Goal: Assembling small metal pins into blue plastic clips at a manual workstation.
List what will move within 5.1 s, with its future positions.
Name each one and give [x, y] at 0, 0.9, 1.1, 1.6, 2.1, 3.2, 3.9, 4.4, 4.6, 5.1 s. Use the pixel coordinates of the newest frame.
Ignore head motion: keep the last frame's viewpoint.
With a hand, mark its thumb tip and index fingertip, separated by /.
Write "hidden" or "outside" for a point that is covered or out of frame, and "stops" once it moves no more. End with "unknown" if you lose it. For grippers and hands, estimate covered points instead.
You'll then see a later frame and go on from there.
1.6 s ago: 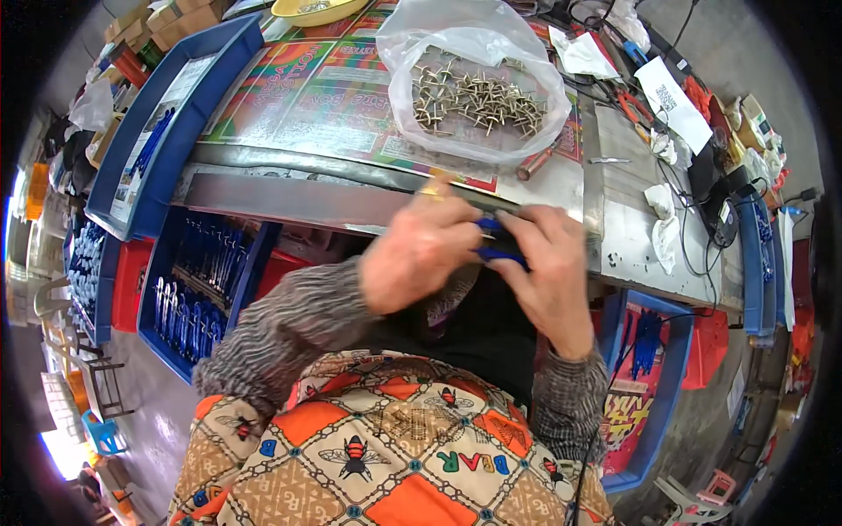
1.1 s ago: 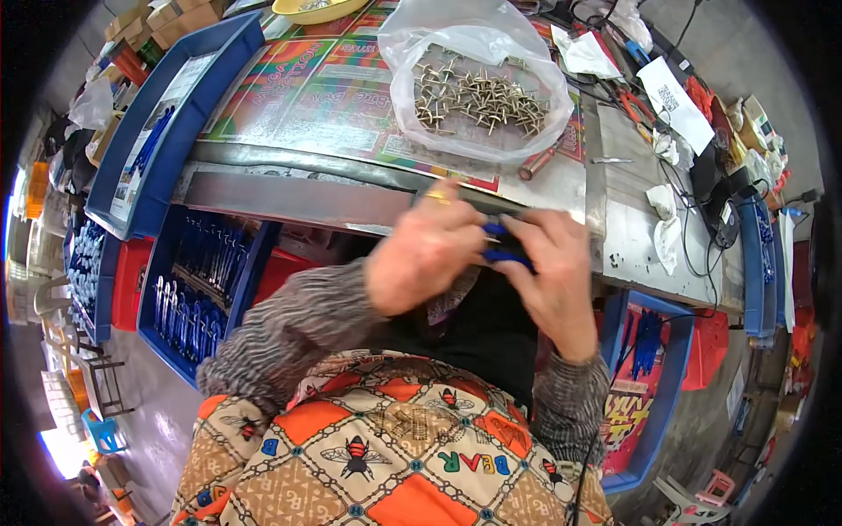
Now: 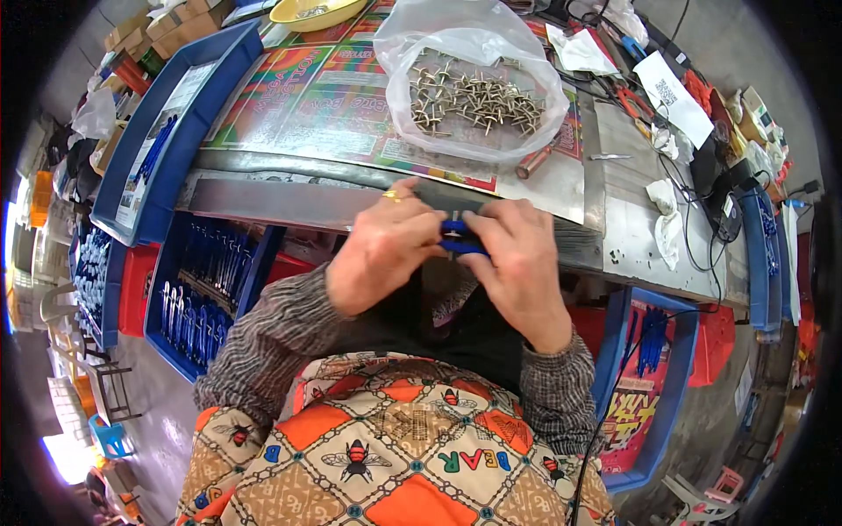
blue plastic clip with metal pin: [455, 237] [506, 246] [493, 243] [479, 244] [506, 270] [451, 266] [429, 264] [427, 258] stops
left hand: [445, 249]/[441, 238] [483, 252]/[480, 244] [477, 250]/[474, 243] [462, 253]/[462, 244] [472, 271]/[487, 264] [440, 293]/[450, 291] [420, 293]/[431, 289] [420, 291]/[429, 285] stops
right hand: [477, 258]/[481, 220] [514, 262]/[520, 233] [510, 259]/[515, 232] [494, 259]/[499, 235] [499, 278]/[515, 259] [445, 255]/[453, 260] [429, 249]/[437, 251] [414, 251]/[428, 252] [419, 250]/[434, 255] [417, 251]/[426, 232]

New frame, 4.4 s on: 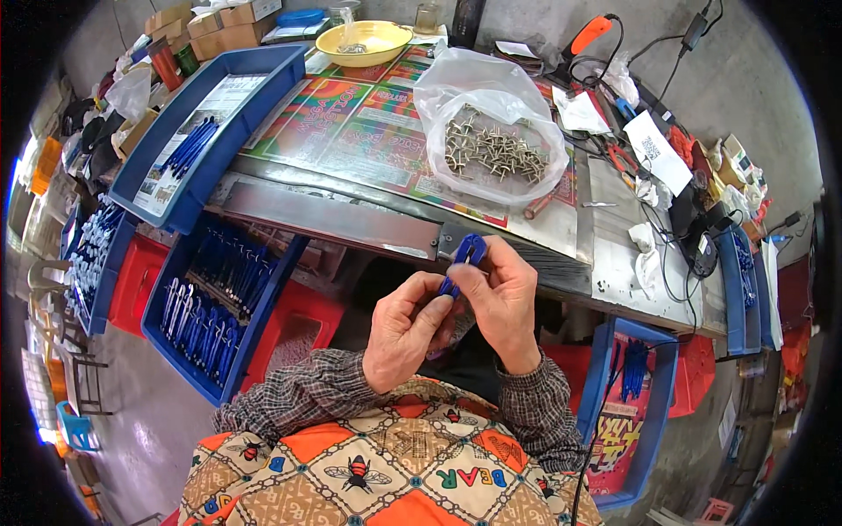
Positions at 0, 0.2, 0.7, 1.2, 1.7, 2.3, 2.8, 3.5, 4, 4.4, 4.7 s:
blue plastic clip with metal pin: [458, 271] [458, 274] [456, 269] [465, 277] [427, 272] [398, 282] [385, 283] [368, 281] [332, 277] [241, 264] [207, 262]
left hand: [448, 299]/[455, 295] [448, 300]/[454, 298] [443, 298]/[452, 294] [459, 299]/[463, 297] [426, 296]/[424, 287] [403, 302]/[410, 290] [395, 300]/[393, 278] [380, 298]/[361, 270] [338, 294]/[320, 270] [244, 281]/[232, 262] [210, 274]/[202, 259]
right hand: [452, 262]/[460, 266] [456, 261]/[463, 269] [455, 262]/[460, 250] [482, 243]/[479, 247] [431, 239]/[440, 249] [381, 274]/[400, 266] [364, 274]/[385, 270] [351, 272]/[374, 263] [383, 254]/[396, 250] [437, 234]/[436, 236] [451, 235]/[450, 238]

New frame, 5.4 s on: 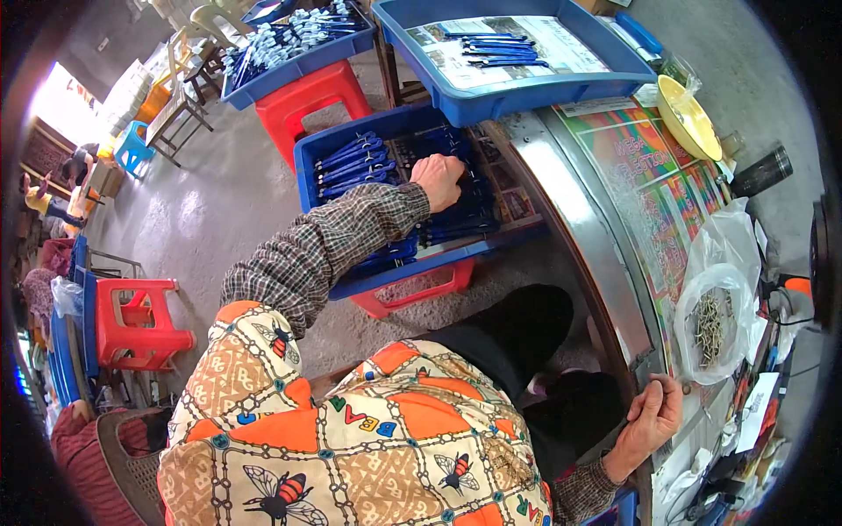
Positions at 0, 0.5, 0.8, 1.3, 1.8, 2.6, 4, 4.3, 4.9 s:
blue plastic clip arm: hidden hidden hidden hidden [524, 51] [542, 22] [630, 326] [630, 332] [608, 314]
left hand: [453, 188]/[452, 179] [457, 188]/[459, 182] [505, 181]/[514, 173] [507, 54]/[507, 52] [506, 61]/[509, 53] [559, 26]/[552, 24] [644, 335]/[645, 322] [643, 337]/[644, 326] [624, 317]/[624, 308]
right hand: [658, 381]/[654, 378] [658, 380]/[654, 377] [660, 378]/[654, 378] [660, 376]/[652, 377] [655, 379]/[647, 381] [650, 380]/[647, 381] [583, 370]/[592, 385] [582, 373]/[592, 389] [688, 334]/[696, 323]

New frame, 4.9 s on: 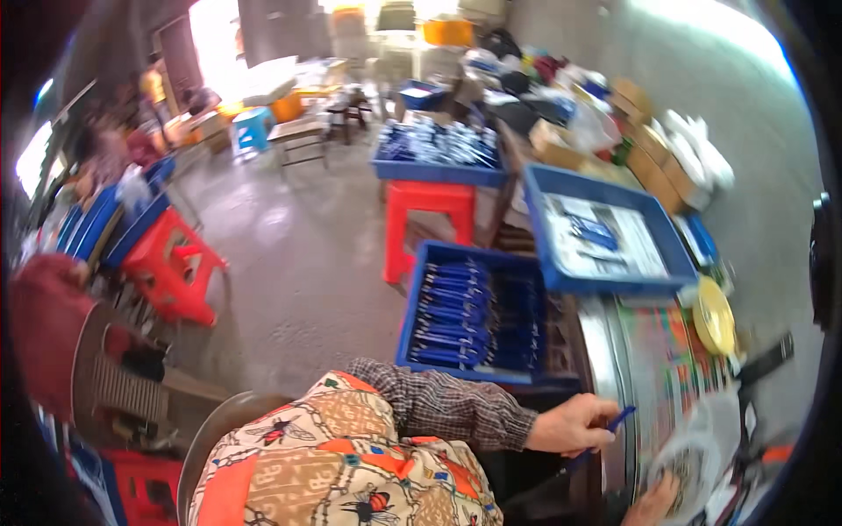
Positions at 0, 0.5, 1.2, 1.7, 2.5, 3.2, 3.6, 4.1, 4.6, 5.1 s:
blue plastic clip arm: [599, 437] [577, 413] [577, 427] [578, 444] [580, 451] [576, 456] stops
left hand: [609, 439]/[611, 435] [593, 412]/[585, 410] [598, 420]/[585, 417] [604, 438]/[589, 437] [598, 445]/[588, 444] [594, 452]/[584, 452] [594, 454]/[580, 453] stops

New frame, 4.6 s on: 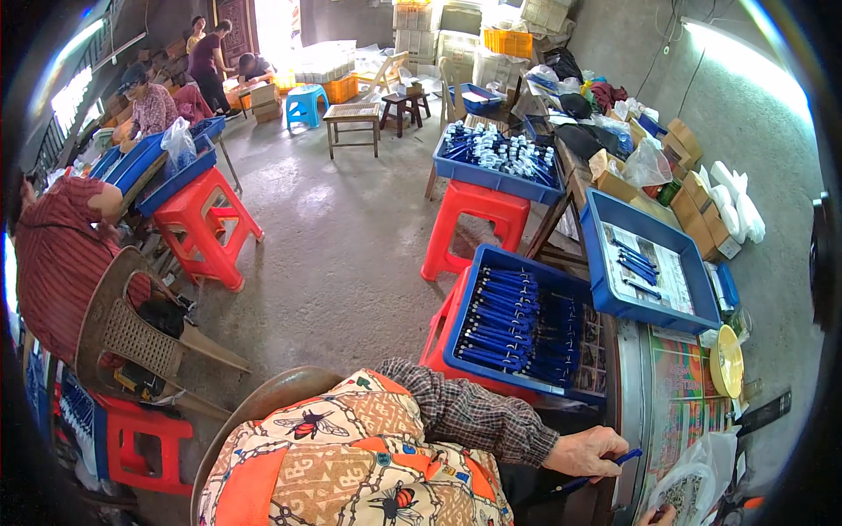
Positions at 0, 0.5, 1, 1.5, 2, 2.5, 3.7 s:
blue plastic clip arm: [599, 472] [598, 471] [597, 475] [592, 496] [593, 500] [589, 503] hidden
cross-shaped metal pin: hidden hidden [608, 499] [589, 518] [589, 521] [586, 523] [581, 524]
left hand: [621, 472]/[605, 470] [618, 472]/[603, 472] [600, 487]/[594, 488] [595, 507]/[587, 509] [595, 512]/[587, 512] [590, 515]/[583, 515] unknown
right hand: [662, 504]/[666, 505] [661, 502]/[667, 502] [605, 505]/[616, 498] [582, 521]/[598, 514] outside outside outside

